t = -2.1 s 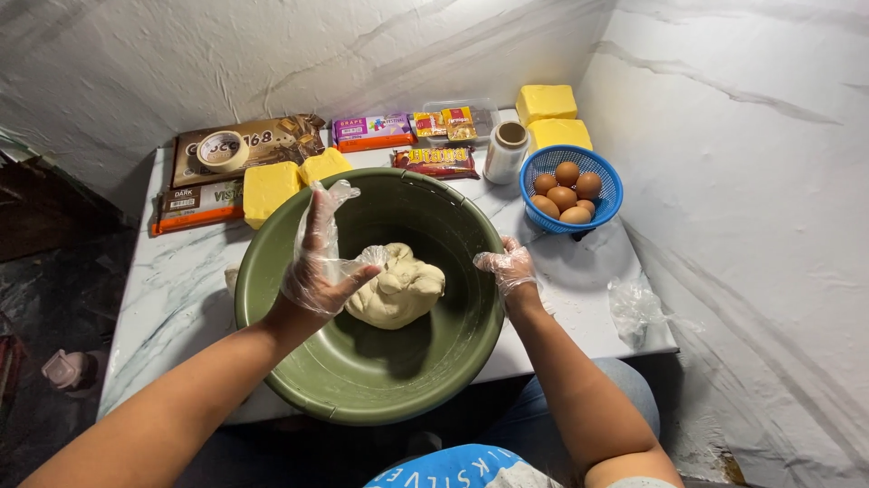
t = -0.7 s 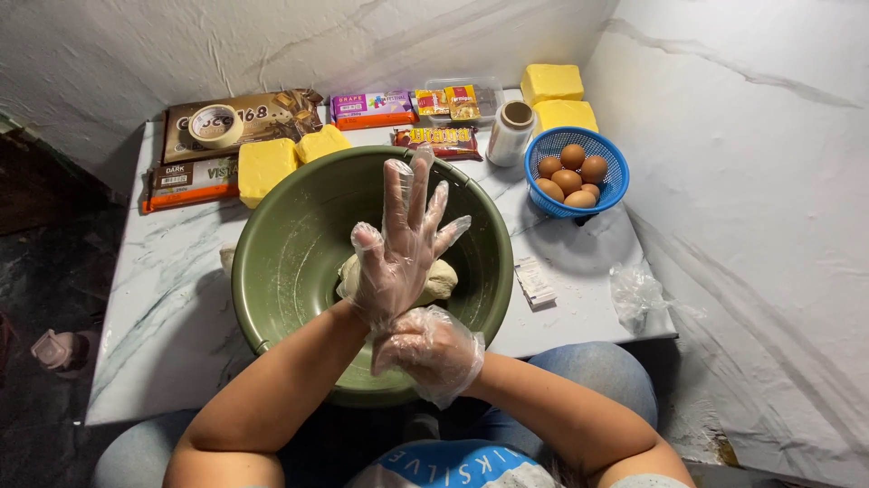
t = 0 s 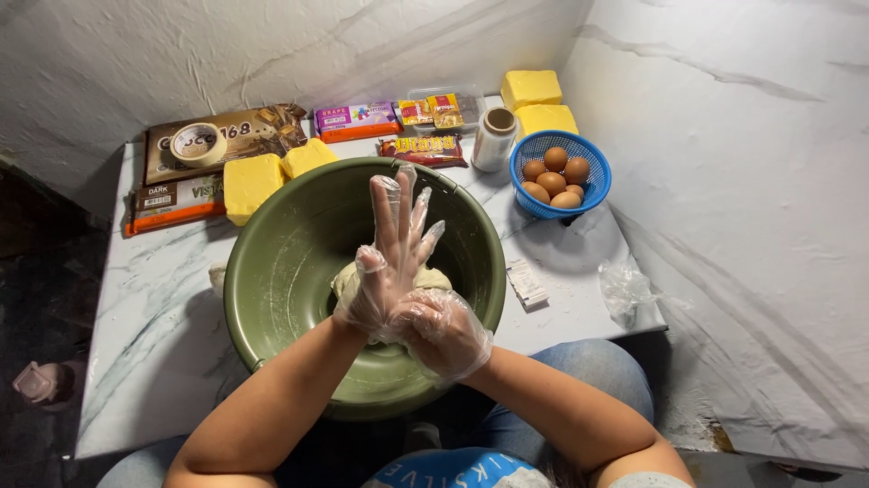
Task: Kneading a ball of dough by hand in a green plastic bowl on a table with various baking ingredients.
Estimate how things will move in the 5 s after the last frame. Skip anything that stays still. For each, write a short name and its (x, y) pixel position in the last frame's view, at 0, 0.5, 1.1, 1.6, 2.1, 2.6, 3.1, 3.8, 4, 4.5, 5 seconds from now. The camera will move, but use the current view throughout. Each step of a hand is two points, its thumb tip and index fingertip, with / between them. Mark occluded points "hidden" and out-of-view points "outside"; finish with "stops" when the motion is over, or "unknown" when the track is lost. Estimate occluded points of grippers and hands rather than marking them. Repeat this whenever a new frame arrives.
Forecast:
ball of pale dough: (394, 289) (394, 289) (393, 281) (424, 286) (388, 319) (373, 321) (401, 305) (404, 300) (406, 295) (416, 280) (419, 286)
green plastic bowl: (365, 287) (365, 287) (365, 287) (375, 290) (375, 285) (377, 281) (381, 276) (382, 286) (383, 281) (383, 273) (382, 283)
left hand: (356, 260)/(378, 178) (394, 233)/(418, 196) (466, 291)/(443, 254) (439, 265)/(414, 248) (375, 335)/(375, 317) (360, 346)/(351, 338) (415, 296)/(399, 288) (371, 365)/(421, 308) (374, 345)/(419, 306) (414, 311)/(439, 262) (445, 300)/(439, 233)
right hand: (390, 326)/(388, 325) (395, 388)/(395, 372) (472, 235)/(481, 196) (471, 231)/(476, 203) (477, 237)/(482, 207) (479, 239)/(487, 209) (482, 238)/(489, 209) (477, 245)/(486, 211) (479, 243)/(488, 210) stops

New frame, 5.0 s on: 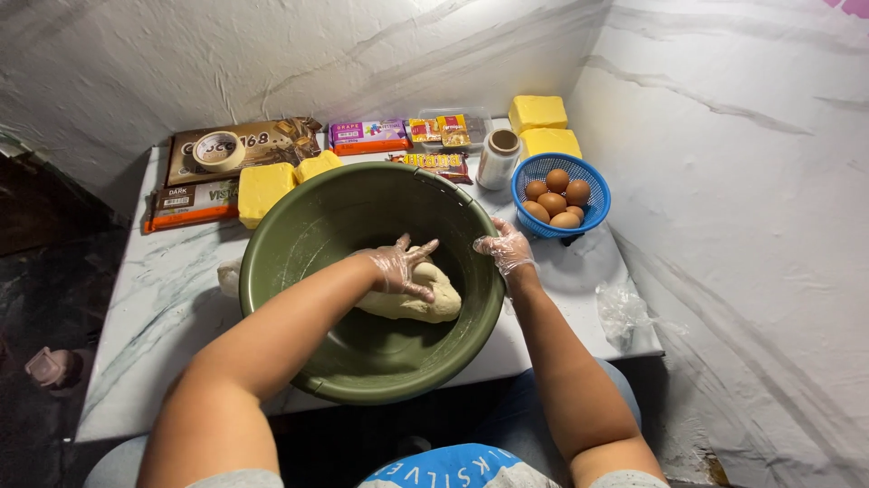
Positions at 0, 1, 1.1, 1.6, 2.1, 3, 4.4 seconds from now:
ball of pale dough: (411, 290) (411, 274) (402, 267) (378, 271) (382, 283) (388, 278) (388, 278)
left hand: (436, 305)/(436, 242) (453, 260)/(438, 255) (445, 246)/(424, 249) (367, 287)/(372, 268) (380, 357)/(367, 310) (372, 254)/(450, 243) (378, 243)/(398, 177)
right hand: (477, 251)/(483, 219) (481, 250)/(488, 221) (481, 252)/(488, 222) (479, 254)/(489, 226) (479, 252)/(489, 223) (469, 245)/(482, 225) (403, 342)/(398, 340)

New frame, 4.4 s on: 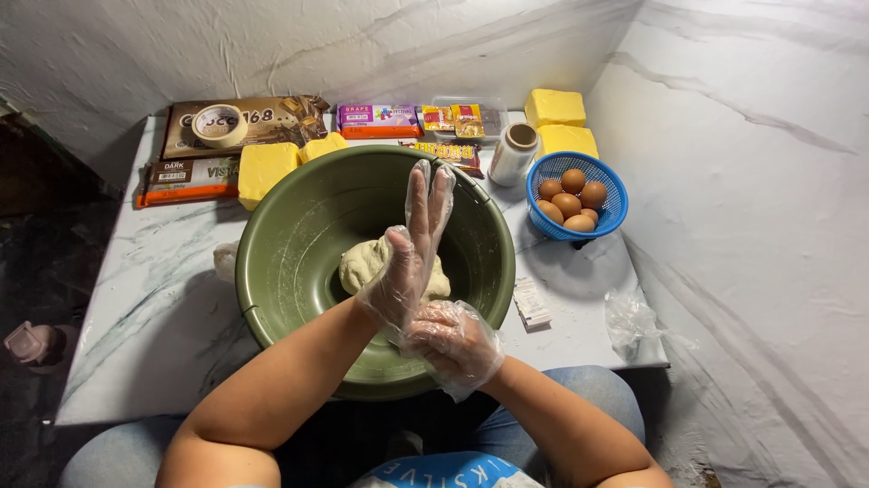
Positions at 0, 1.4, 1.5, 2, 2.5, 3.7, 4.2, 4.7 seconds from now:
ball of pale dough: (391, 272) (391, 272) (395, 269) (403, 263) (393, 268) (389, 270) (366, 264) (351, 281)
left hand: (395, 240)/(420, 168) (461, 282)/(456, 229) (449, 312)/(467, 266) (439, 281)/(434, 240) (407, 251)/(395, 245) (413, 309)/(434, 271) (369, 241)/(360, 229) (344, 253)/(340, 249)
right hand: (415, 348)/(408, 344) (484, 243)/(496, 204) (481, 246)/(491, 202) (492, 248)/(491, 202) (494, 251)/(498, 205) stops

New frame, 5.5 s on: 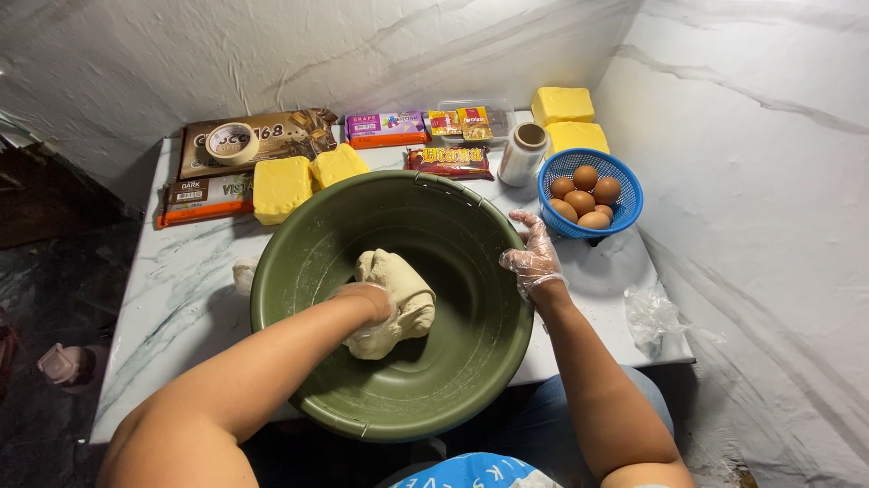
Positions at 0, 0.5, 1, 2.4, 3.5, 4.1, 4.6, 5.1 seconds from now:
ball of pale dough: (390, 301) (402, 297) (405, 279) (403, 274) (370, 293) (405, 289) (414, 285) (412, 283)
green plastic bowl: (392, 305) (390, 311) (391, 288) stops
left hand: (378, 277)/(367, 283) (411, 290)/(400, 297) (421, 284)/(405, 277) (440, 279)/(430, 267) (340, 323)/(338, 299) (427, 298)/(420, 294) (463, 283)/(437, 273) (426, 298)/(463, 293)

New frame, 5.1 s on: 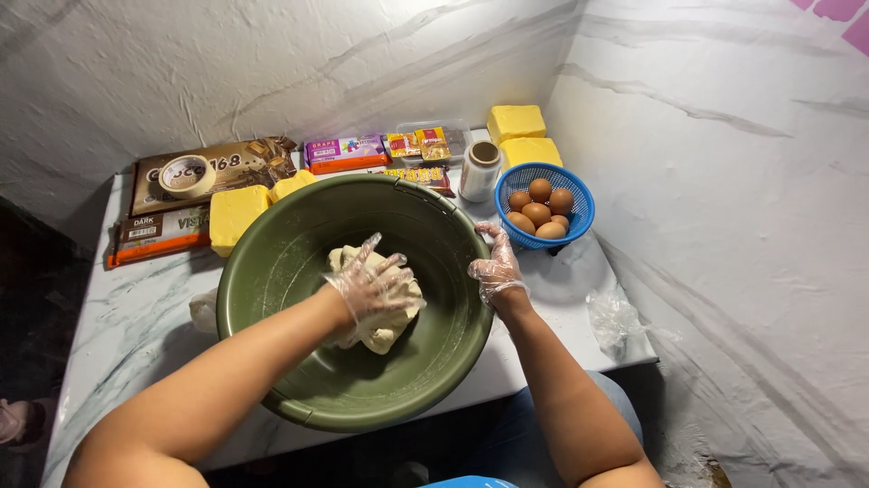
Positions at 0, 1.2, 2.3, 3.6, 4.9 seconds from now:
ball of pale dough: (373, 298) (372, 289) (356, 272) (360, 303) (367, 297)
left hand: (389, 312)/(425, 304) (373, 276)/(381, 273) (356, 243)/(345, 238) (362, 345)/(350, 325) (384, 299)/(384, 271)

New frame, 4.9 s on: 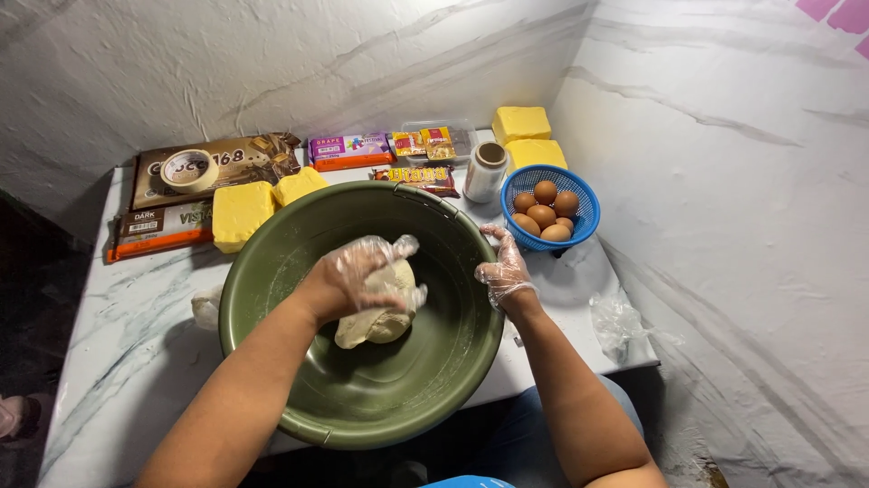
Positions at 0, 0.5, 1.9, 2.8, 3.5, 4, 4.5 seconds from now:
left hand: (392, 304)/(391, 275) (414, 298)/(414, 284) (419, 261)/(391, 217) (389, 338)/(416, 288) (425, 261)/(411, 265) (420, 301)/(388, 275) (399, 351)/(373, 305)

